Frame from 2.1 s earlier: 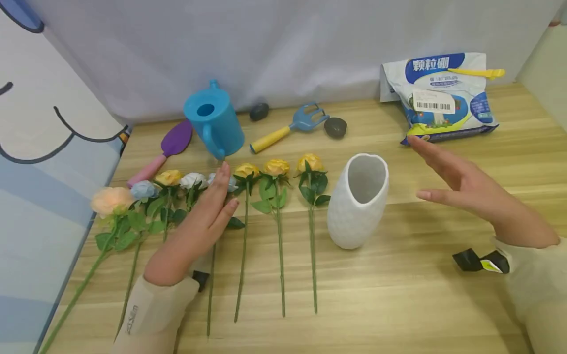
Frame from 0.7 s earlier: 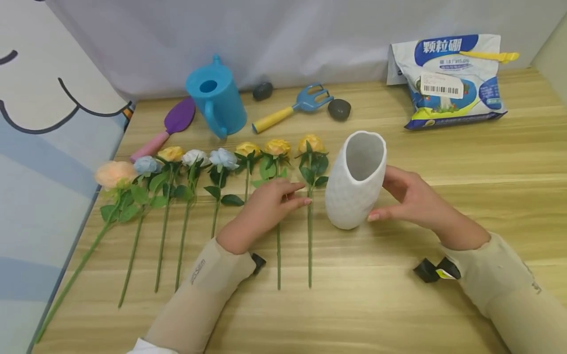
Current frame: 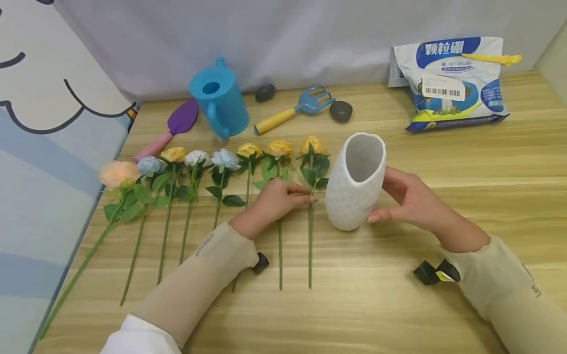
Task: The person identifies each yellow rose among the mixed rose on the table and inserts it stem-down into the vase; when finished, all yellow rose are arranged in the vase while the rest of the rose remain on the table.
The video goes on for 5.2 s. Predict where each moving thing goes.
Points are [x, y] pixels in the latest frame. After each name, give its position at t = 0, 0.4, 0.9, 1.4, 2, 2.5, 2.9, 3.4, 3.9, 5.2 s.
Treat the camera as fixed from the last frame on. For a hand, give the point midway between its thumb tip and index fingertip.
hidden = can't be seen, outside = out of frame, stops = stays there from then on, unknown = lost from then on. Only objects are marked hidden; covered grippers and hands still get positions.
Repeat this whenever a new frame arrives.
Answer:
yellow rose: [312, 180] [314, 180] [313, 179] [312, 153] [265, 82] [262, 64] [288, 62] [312, 60] [321, 80] [354, 149]
left hand: [309, 194] [311, 197] [310, 196] [304, 177] [279, 129] [282, 107] unknown

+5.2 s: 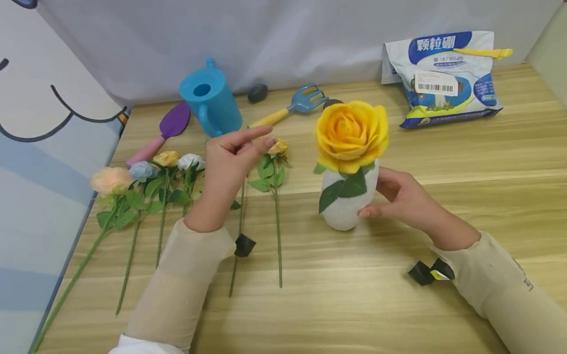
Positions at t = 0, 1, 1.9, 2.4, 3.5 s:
yellow rose: [275, 180] [275, 180] [275, 180] [277, 181] [274, 153]
left hand: [272, 139] [269, 181] [274, 197] [278, 200] [268, 175]

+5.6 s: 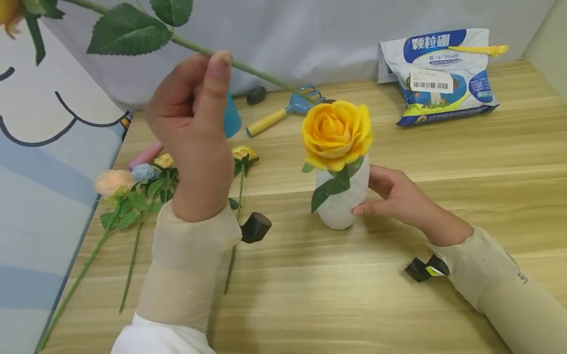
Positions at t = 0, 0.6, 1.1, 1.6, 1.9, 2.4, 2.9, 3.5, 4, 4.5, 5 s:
yellow rose: [173, 38] [262, 42] [297, 52] [314, 52] [310, 66] [301, 70] [308, 79] [319, 78] stops
left hand: [227, 69] [296, 103] [310, 137] [294, 153] [301, 155] [310, 148] [313, 148] [297, 148] [251, 149] [240, 161] [238, 177]

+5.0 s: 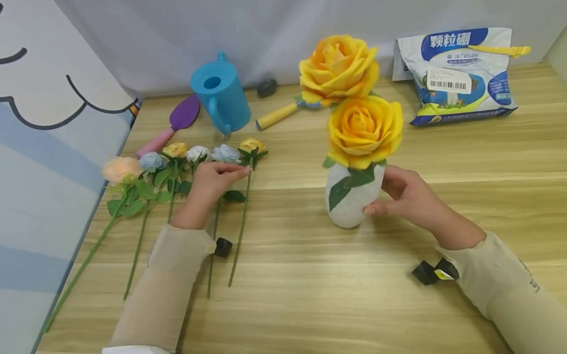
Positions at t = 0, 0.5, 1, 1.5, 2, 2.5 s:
yellow rose: [249, 181] [249, 181] [250, 181] [250, 177] [252, 152] [237, 119]
left hand: [246, 170] [249, 178] [251, 184] [250, 181] [251, 165] [247, 144]

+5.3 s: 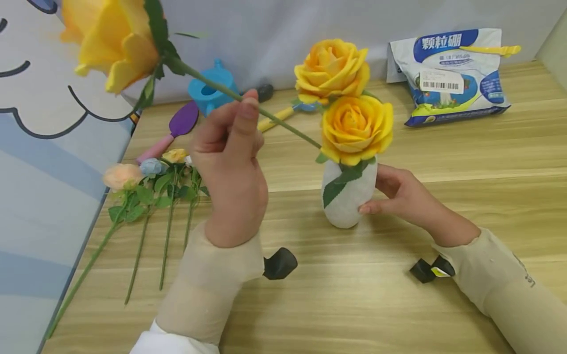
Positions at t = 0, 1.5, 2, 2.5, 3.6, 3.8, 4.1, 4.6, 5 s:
yellow rose: [164, 61] [308, 124] [309, 122] stops
left hand: [255, 110] [328, 161] [326, 160] [326, 158] [240, 149] [211, 148] [183, 157] [171, 186] [170, 192]

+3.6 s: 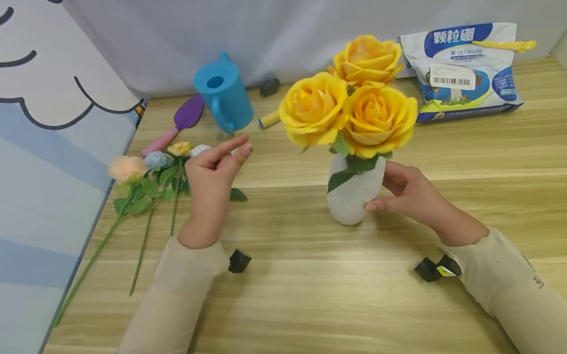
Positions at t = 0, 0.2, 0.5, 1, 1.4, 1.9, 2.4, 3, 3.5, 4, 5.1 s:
yellow rose: [178, 180] [178, 180] [178, 180] [178, 180] [178, 180] [178, 180] [175, 178] [167, 172] [146, 156] [130, 120] hidden
left hand: [246, 143] [217, 142] [188, 151] [176, 180] [174, 186] [179, 191] [177, 192] [170, 189] [157, 180] [154, 153] unknown

